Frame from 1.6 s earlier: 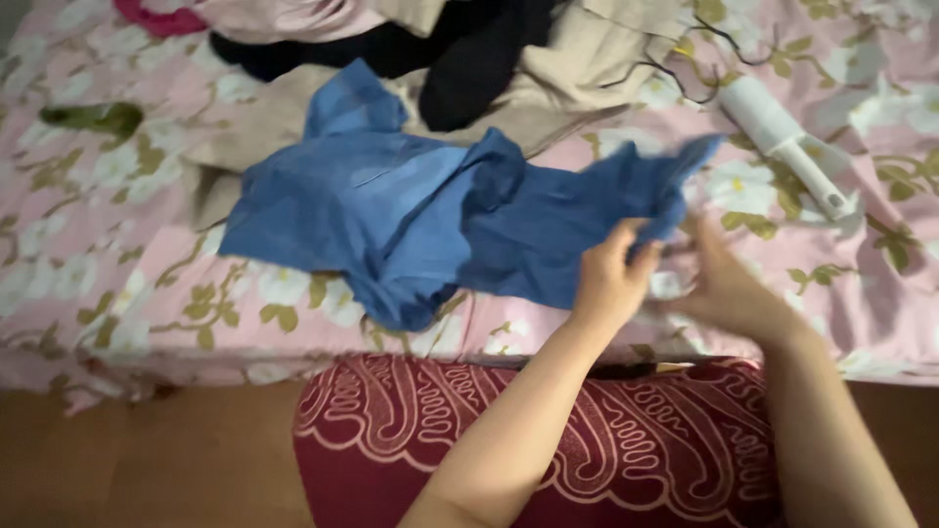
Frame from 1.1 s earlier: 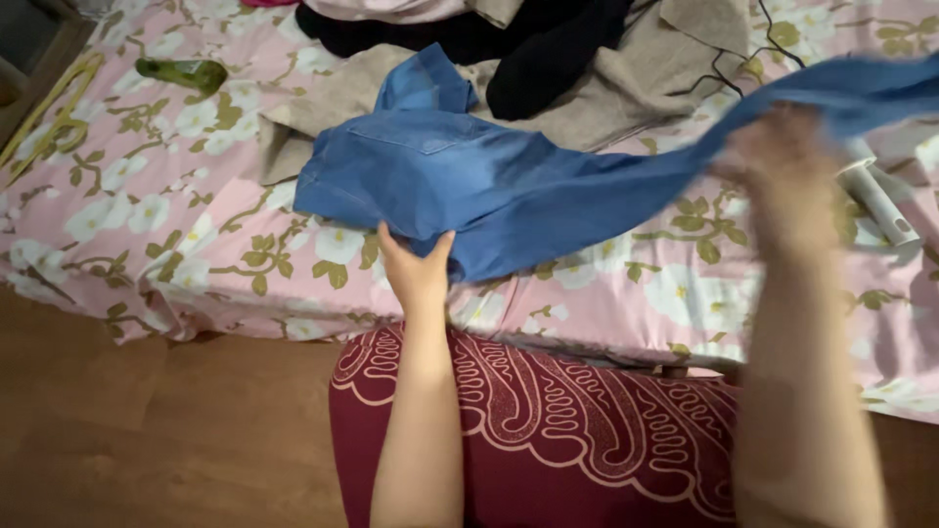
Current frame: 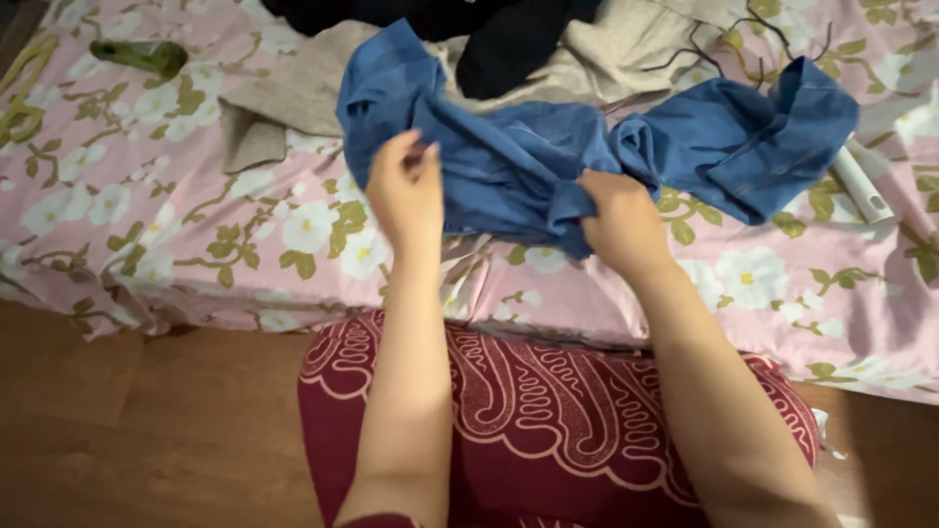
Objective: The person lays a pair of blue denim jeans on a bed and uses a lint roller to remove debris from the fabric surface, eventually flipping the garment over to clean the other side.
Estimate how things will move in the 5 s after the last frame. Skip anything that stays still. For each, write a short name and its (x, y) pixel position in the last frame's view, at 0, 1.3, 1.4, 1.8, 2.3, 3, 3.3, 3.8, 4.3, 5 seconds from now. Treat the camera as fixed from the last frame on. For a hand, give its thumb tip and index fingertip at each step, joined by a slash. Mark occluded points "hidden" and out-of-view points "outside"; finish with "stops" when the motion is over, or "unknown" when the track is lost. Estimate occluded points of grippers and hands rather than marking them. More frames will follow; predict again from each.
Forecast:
blue denim jeans: (550, 161) (560, 175) (557, 171) (571, 172) (561, 173) (584, 193) (605, 201) (565, 191) (576, 214) (569, 207)
left hand: (435, 144)/(403, 124) (498, 233)/(477, 211) (485, 224)/(467, 205) (542, 256)/(507, 190) (504, 237)/(504, 206) (560, 315)/(571, 251) (558, 323)/(583, 287) (428, 179)/(406, 186) (414, 197)/(387, 194) (505, 191)/(513, 197)
right hand: (591, 210)/(573, 177) (511, 287)/(496, 254) (512, 251)/(493, 228) (542, 199)/(530, 176) (538, 227)/(523, 209) (541, 199)/(528, 183) (546, 213)/(534, 197) (693, 155)/(659, 143) (694, 158)/(697, 153) (606, 216)/(614, 212)

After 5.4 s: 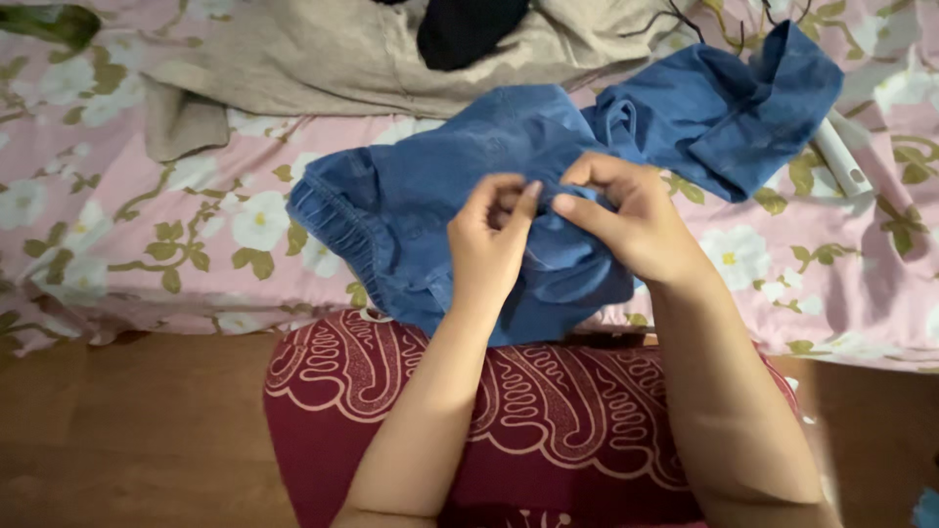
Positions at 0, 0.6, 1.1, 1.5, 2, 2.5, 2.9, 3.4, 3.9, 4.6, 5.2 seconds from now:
blue denim jeans: (558, 176) (556, 179) (552, 183) (565, 199) (571, 178) (553, 185) (557, 188) (556, 192) (574, 190) (568, 186) (569, 181)
left hand: (533, 196)/(520, 184) (488, 189)/(484, 193) (546, 237)/(541, 236) (572, 229)/(534, 196) (564, 202)/(529, 177) (506, 188)/(509, 181) (573, 250)/(567, 240) (603, 273)/(582, 215) (542, 204)/(505, 163) (523, 195)/(547, 180) (580, 212)/(540, 186)
right hand: (565, 206)/(570, 203) (534, 234)/(520, 210) (546, 225)/(540, 204) (620, 241)/(606, 186) (694, 147)/(681, 148) (591, 222)/(602, 201) (591, 221)/(596, 186) (707, 209)/(697, 179) (714, 221)/(729, 212) (652, 193)/(664, 175) (648, 155)/(635, 151)

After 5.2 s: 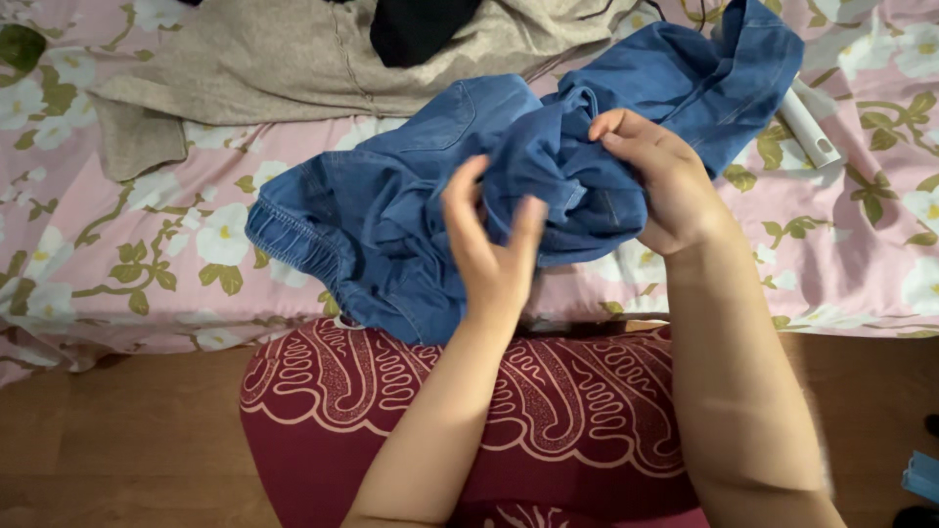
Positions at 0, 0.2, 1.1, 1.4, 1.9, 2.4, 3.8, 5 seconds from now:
blue denim jeans: (528, 169) (529, 162) (515, 167) (524, 183) (510, 193) (541, 211) (619, 169) (543, 202)
left hand: (540, 200)/(497, 176) (551, 193)/(529, 183) (583, 232)/(548, 178) (607, 252)/(596, 241) (380, 175)/(307, 171) (388, 185)/(368, 183) (491, 224)/(464, 212) (345, 206)/(336, 188)
right hand: (608, 135)/(594, 132) (593, 141)/(581, 137) (616, 178)/(622, 166) outside/(937, 65) (548, 236)/(521, 192) (599, 209)/(621, 138) (564, 166)/(574, 151) (594, 195)/(596, 170)

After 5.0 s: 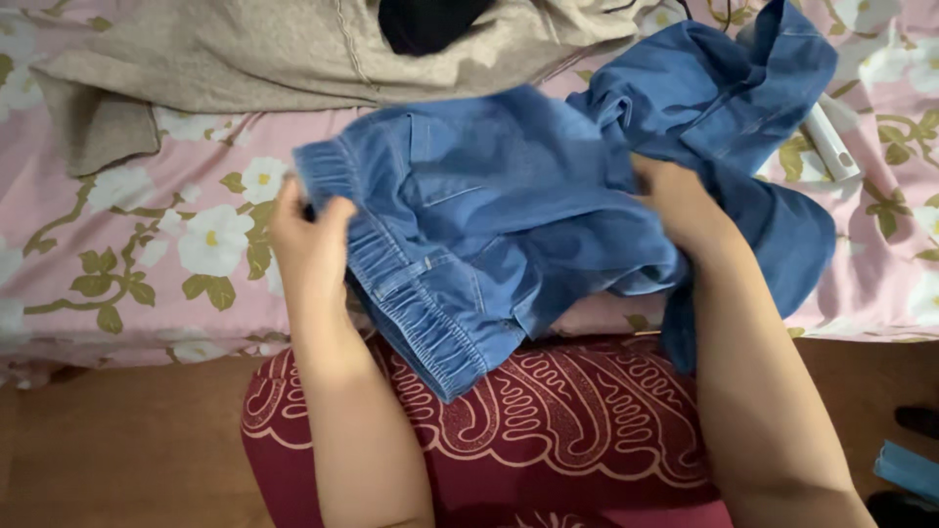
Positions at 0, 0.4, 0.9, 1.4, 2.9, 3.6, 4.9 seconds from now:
blue denim jeans: (565, 205) (584, 196) (586, 216) (591, 223) (585, 200) (577, 201) (588, 215)
left hand: (349, 205)/(339, 185) (398, 203)/(328, 177) (399, 234)/(379, 195) (416, 193)/(394, 187) (371, 207)/(326, 186) (392, 201)/(364, 188) (491, 248)/(450, 131)
right hand: (614, 198)/(613, 170) (724, 112)/(735, 104) (662, 244)/(680, 233) (610, 155)/(620, 128) (667, 221)/(672, 198) (634, 191)/(630, 169) (496, 209)/(506, 120)

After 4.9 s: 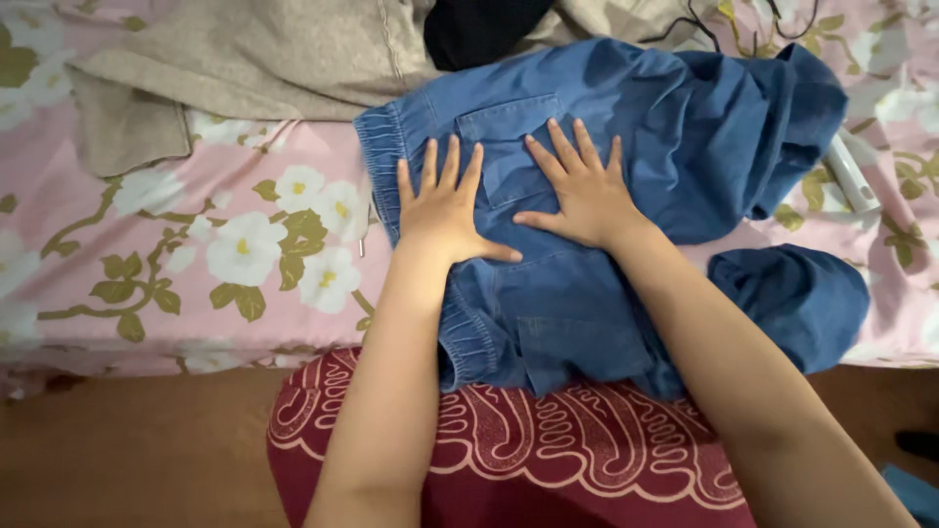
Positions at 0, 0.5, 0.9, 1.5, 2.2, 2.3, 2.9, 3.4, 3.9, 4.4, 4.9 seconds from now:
blue denim jeans: (602, 235) (599, 215) (598, 234) (594, 229) (590, 232) (590, 232) (590, 232) (590, 232) (587, 235) (591, 229) (582, 225)
white lint roller: (841, 155) (841, 155) (841, 155) (841, 155) (845, 129) (833, 136) (569, 131) (555, 159) (555, 140) (569, 132) (560, 138)
left hand: (512, 264)/(476, 146) (431, 176)/(359, 165) (406, 207)/(318, 162) (614, 99)/(605, 71) (635, 151)/(621, 67) (619, 199)/(606, 123) (459, 159)/(418, 128) (479, 176)/(450, 111) (493, 152)/(473, 128) (519, 131)/(494, 133) (515, 183)/(476, 123)
right hand: (517, 225)/(530, 138) (604, 231)/(643, 211) (645, 224)/(665, 227) (750, 187)/(766, 180) (818, 173)/(848, 151) (810, 169)/(832, 165) (609, 182)/(621, 168) (619, 195)/(617, 177) (602, 186)/(605, 181) (609, 181)/(603, 187) (583, 185)/(605, 184)

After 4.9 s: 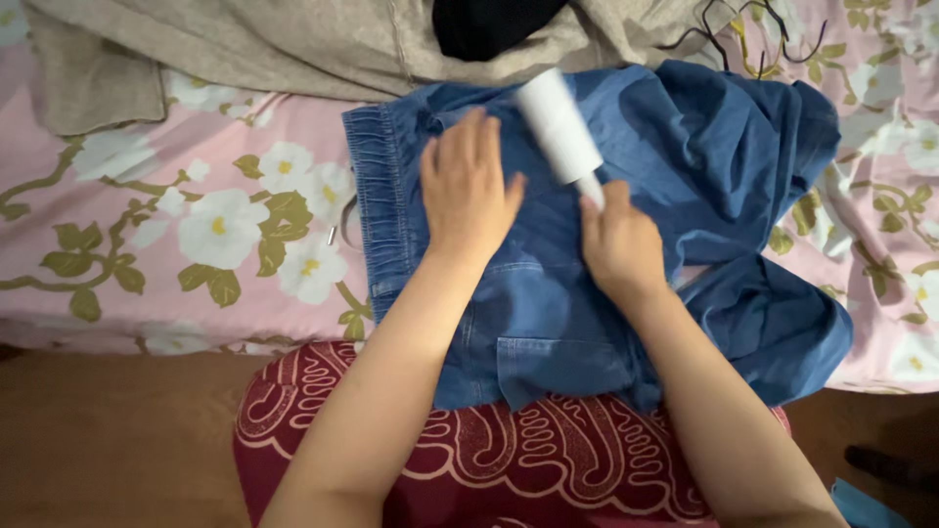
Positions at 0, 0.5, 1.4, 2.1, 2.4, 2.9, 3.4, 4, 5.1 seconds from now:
white lint roller: (571, 150) (664, 110) (591, 139) (664, 111) (611, 133) (606, 129) (513, 210) (507, 163) (595, 185)
left hand: (514, 187)/(482, 120) (542, 223)/(467, 122) (542, 222)/(459, 127) (547, 216)/(454, 120) (544, 216)/(455, 121) (542, 212)/(463, 123) (389, 173)/(367, 166) (383, 177)/(361, 163) (522, 262)/(498, 171)
right hand: (584, 199)/(605, 200) (659, 152)/(683, 168) (604, 182)/(629, 189) (664, 159)/(688, 171) (622, 179)/(654, 184) (617, 172)/(643, 177) (569, 220)/(559, 195) (551, 178)/(544, 158) (595, 240)/(608, 244)

